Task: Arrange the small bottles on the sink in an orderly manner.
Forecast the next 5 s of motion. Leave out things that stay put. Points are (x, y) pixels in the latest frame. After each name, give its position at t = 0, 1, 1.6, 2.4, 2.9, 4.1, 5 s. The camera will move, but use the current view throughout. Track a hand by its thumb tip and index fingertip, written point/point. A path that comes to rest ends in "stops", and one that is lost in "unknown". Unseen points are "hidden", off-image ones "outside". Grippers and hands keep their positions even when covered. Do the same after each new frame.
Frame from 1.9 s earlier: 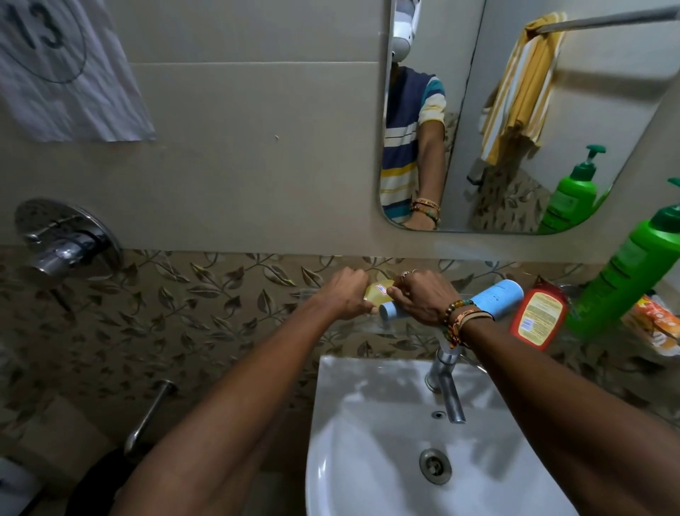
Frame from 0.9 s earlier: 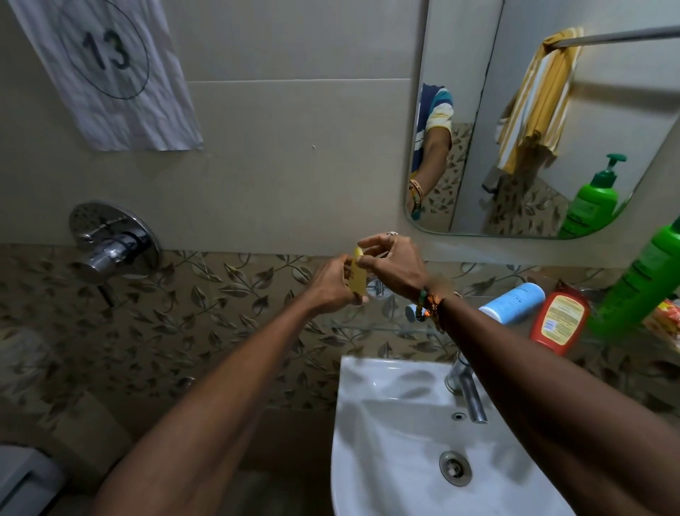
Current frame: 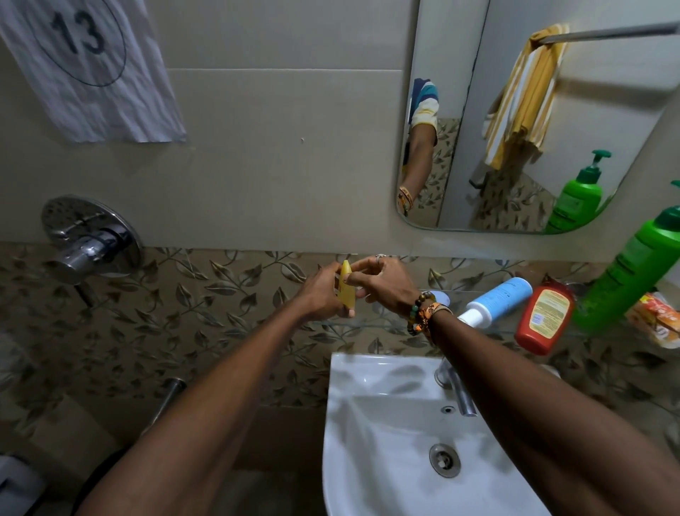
small lavender tube: (439, 299) (439, 299) (439, 299) (430, 289) (405, 275) (402, 289) (405, 286)
left hand: (353, 314)/(349, 274) (373, 222)/(350, 205) (437, 283)/(424, 270) (421, 310)/(412, 284) (399, 302)/(395, 265) (405, 320)/(394, 281) (414, 322)/(408, 296)
right hand: (346, 276)/(348, 272) (420, 221)/(420, 238) (452, 265)/(450, 279) (441, 287)/(430, 271) (405, 259)/(402, 249) (404, 279)/(404, 268) (468, 310)/(465, 299)

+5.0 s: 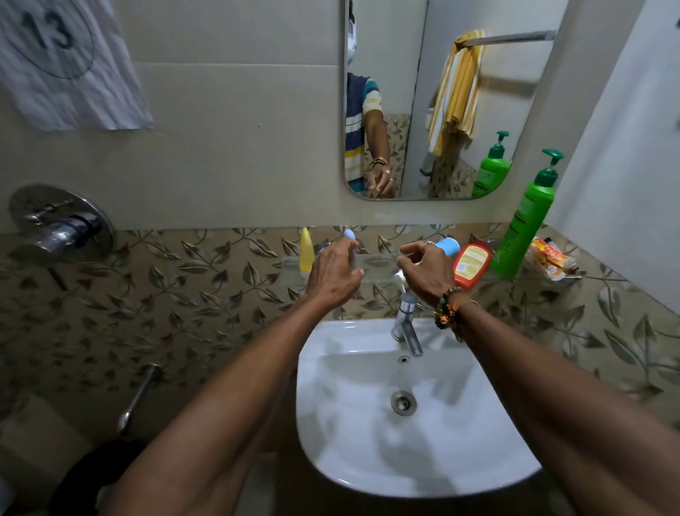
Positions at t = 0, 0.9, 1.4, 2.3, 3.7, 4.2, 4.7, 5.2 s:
blue bottle with white pump: (445, 248) (426, 260) (421, 249) (402, 226) (404, 243) (399, 237) stops
left hand: (361, 270)/(355, 251) (422, 272)/(405, 251) (413, 256)/(405, 245) (417, 201)/(404, 187) (427, 216)/(415, 215) (470, 254)/(462, 244) (478, 283)/(464, 274) (480, 289)/(455, 273)
right hand: (402, 258)/(401, 251) (446, 248)/(441, 239) (444, 258)/(432, 237) (402, 239)/(410, 224) (448, 229)/(458, 220) (495, 248)/(494, 250) (488, 275)/(482, 284) (472, 269)/(475, 276)

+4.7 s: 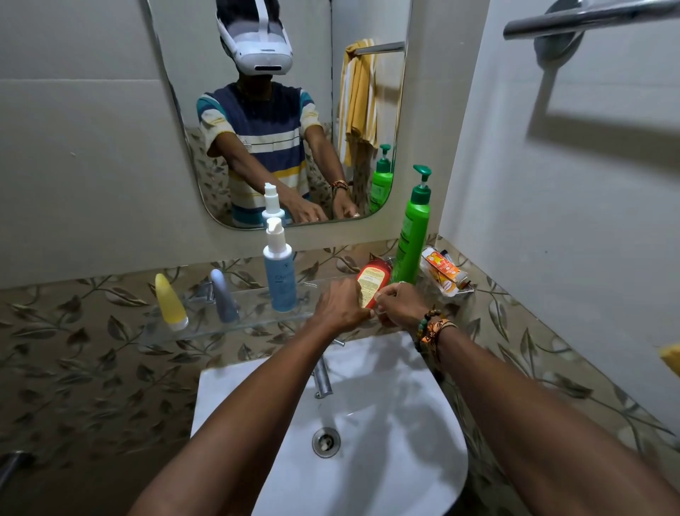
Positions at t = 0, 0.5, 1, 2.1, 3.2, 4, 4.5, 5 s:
red bottle with yellow label: (371, 285) (366, 289) (349, 266) (345, 250) stops
tall green pump bottle: (412, 234) (412, 234) (412, 234) (412, 234) (412, 234) (413, 239) (398, 237) (398, 237)
left hand: (371, 312)/(357, 302) (372, 318)/(349, 302) (347, 316)/(332, 275) (349, 295)/(329, 265) (398, 296)/(387, 279) (402, 272)/(402, 244) (388, 272)/(392, 246) (388, 277)/(388, 250)
right hand: (382, 300)/(375, 312) (367, 295)/(371, 302) (341, 283)/(353, 270) (332, 271)/(350, 244) (441, 270)/(441, 266) (428, 220)/(410, 240) (411, 219)/(397, 253) (404, 225)/(393, 249)

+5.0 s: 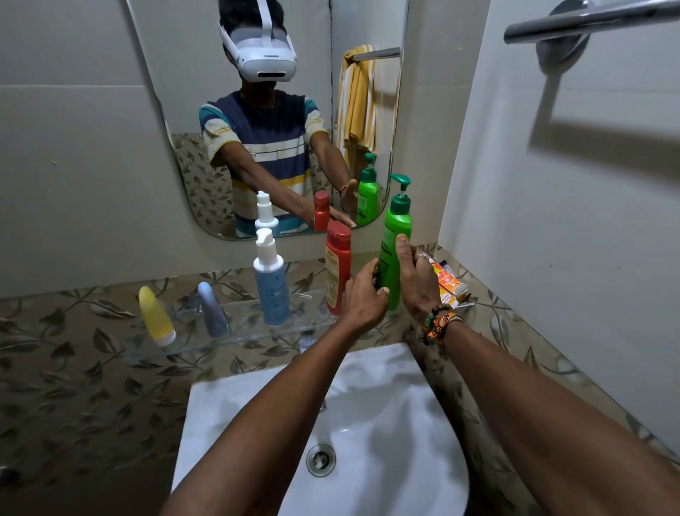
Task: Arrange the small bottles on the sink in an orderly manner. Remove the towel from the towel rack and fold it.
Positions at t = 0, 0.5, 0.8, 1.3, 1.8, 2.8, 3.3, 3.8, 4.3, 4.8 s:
left hand: (383, 290)/(384, 261) (385, 296)/(379, 273) (386, 294)/(382, 278) (364, 285)/(357, 279) (313, 292)/(296, 241) (389, 293)/(358, 227) (417, 319)/(397, 243) (573, 489)/(547, 331) unknown
right hand: (400, 236)/(389, 261) (410, 240)/(415, 247) (414, 241)/(424, 244) (406, 255)/(425, 251) (336, 274)/(376, 247) (424, 274)/(475, 238) (462, 315)/(543, 275) outside unknown

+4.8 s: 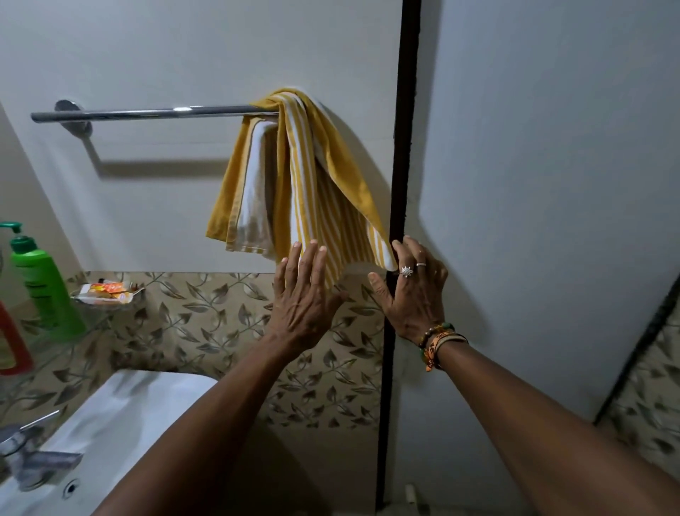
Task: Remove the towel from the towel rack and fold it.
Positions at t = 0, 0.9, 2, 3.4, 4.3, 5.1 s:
yellow and white striped towel: (297, 183) (297, 183) (297, 183) (297, 183) (308, 176) (315, 203)
left hand: (344, 290)/(319, 249) (331, 292)/(305, 255) (330, 269)/(302, 237) (325, 225)/(289, 195) (330, 172)/(309, 174) (327, 236)/(312, 232)
right hand: (374, 273)/(398, 245) (362, 273)/(385, 246) (361, 252)/(381, 228) (346, 202)/(366, 179) (327, 159)/(328, 172) (335, 216)/(334, 218)

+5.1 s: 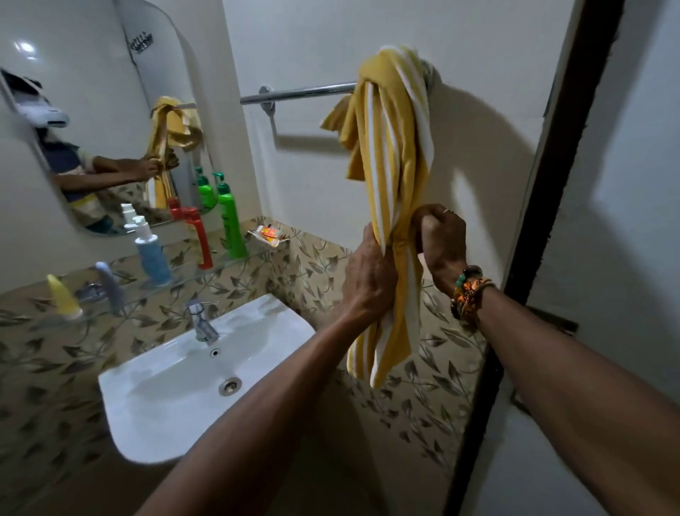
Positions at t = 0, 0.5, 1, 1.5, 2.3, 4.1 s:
yellow and white striped towel: (388, 191) (349, 281) (294, 417) (252, 439) (260, 397) (263, 370)
left hand: (385, 232)/(379, 224) (341, 394)/(345, 357) (277, 357)/(255, 346) (255, 363)/(222, 346) (191, 319)/(208, 320) (164, 297)/(177, 302)
right hand: (415, 211)/(408, 213) (332, 237)/(318, 247) (271, 409)/(276, 370) (252, 448)/(251, 381) unknown

